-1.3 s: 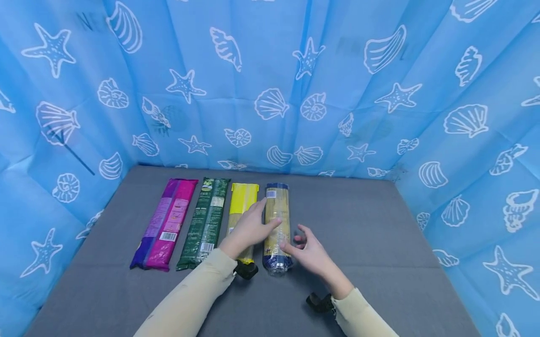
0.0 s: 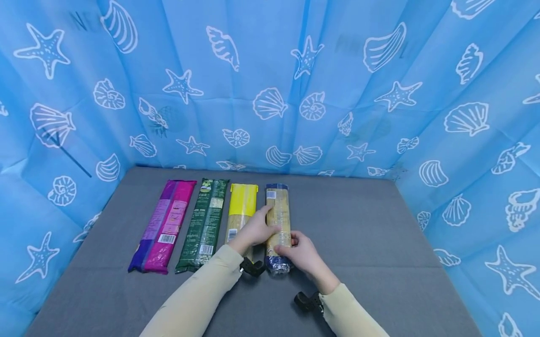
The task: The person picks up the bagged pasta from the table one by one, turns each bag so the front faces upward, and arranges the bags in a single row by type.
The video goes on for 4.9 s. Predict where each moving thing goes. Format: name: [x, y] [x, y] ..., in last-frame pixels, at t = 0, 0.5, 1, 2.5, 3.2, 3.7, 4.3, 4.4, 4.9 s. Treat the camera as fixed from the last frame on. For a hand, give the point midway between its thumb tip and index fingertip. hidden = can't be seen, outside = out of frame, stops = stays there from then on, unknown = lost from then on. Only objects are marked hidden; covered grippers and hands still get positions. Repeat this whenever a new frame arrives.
clear spaghetti bag with navy ends: [278, 227] [281, 226] [284, 220] [266, 206] [266, 221] [270, 227] [281, 224] [288, 223] [323, 220]
left hand: [281, 215] [282, 213] [284, 206] [270, 203] [265, 203] [271, 213] [281, 219] [287, 224] [322, 242]
right hand: [285, 241] [289, 235] [292, 227] [279, 238] [287, 237] [290, 244] [305, 241] [310, 239] [338, 232]

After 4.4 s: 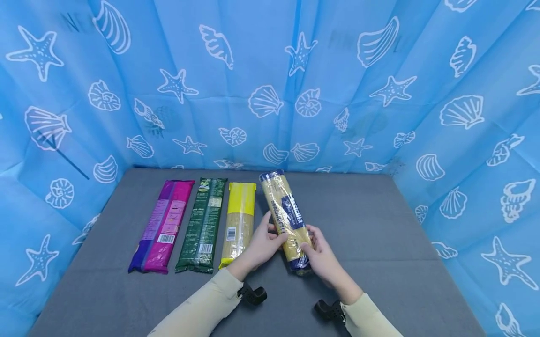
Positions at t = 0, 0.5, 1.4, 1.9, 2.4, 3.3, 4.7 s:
clear spaghetti bag with navy ends: [286, 220] [321, 217] [336, 204] stops
left hand: [285, 221] [321, 238] [341, 234] [327, 224] [285, 206] [245, 196] [246, 197]
right hand: [308, 235] [336, 228] [350, 214] [346, 205] [314, 200] [267, 227] [249, 235]

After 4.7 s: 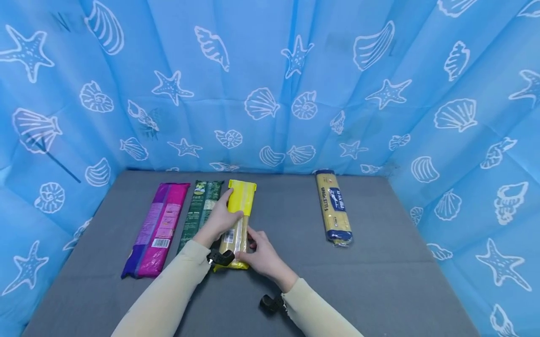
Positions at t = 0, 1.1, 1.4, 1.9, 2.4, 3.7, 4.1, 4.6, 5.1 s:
yellow spaghetti bag: [237, 225] [243, 223] [248, 224] [255, 217] [254, 200] [250, 211] [247, 219] [252, 227] [258, 225]
left hand: [242, 200] [239, 197] [241, 198] [249, 198] [258, 195] [246, 200] [244, 198] [249, 204] [254, 204]
right hand: [245, 239] [254, 231] [260, 230] [269, 223] [273, 223] [264, 235] [270, 231] [271, 239] [277, 236]

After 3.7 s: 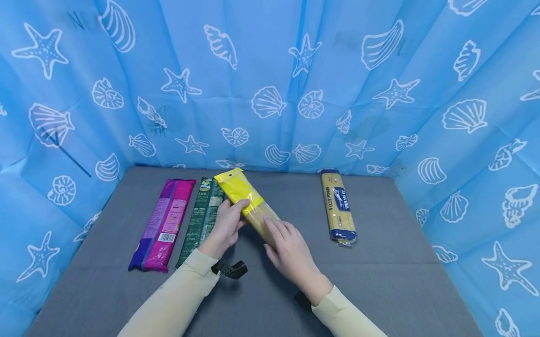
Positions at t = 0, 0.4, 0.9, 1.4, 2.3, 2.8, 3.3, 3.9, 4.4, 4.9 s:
yellow spaghetti bag: [255, 208] [252, 216] [257, 224] [263, 222] [288, 210] [298, 205] [308, 201] stops
left hand: [251, 198] [249, 195] [254, 201] [259, 201] [284, 215] [297, 224] [306, 226] stops
right hand: [269, 233] [274, 229] [275, 236] [282, 234] [304, 221] [315, 216] [322, 211] stops

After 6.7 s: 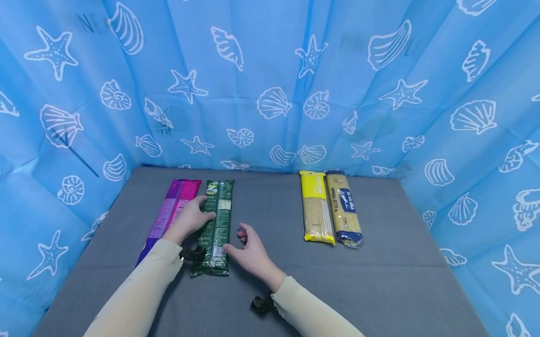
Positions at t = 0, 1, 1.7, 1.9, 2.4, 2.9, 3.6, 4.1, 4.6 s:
green pasta bag with red label: [215, 227] [218, 228] [218, 222] [222, 219] [233, 218] [246, 211] [244, 198] [240, 204] [241, 206]
left hand: [215, 204] [216, 196] [209, 188] [210, 188] [221, 187] [233, 189] [240, 187] [235, 191] [234, 192]
right hand: [238, 233] [230, 242] [233, 237] [236, 234] [248, 231] [263, 224] [270, 220] [261, 229] [261, 234]

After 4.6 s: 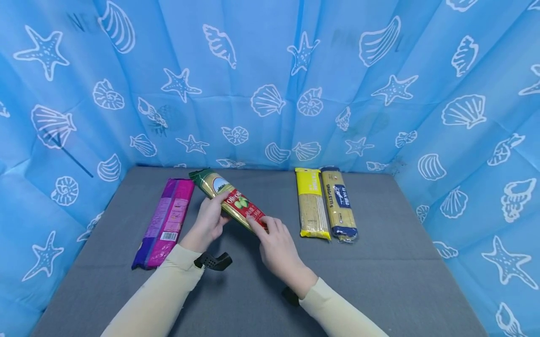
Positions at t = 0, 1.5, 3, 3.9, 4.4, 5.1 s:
green pasta bag with red label: [236, 203] [244, 222] [281, 203] stops
left hand: [229, 190] [240, 196] [278, 226] [281, 225] [273, 220] [202, 196]
right hand: [257, 231] [267, 233] [293, 212] [294, 210] [290, 204] [250, 205]

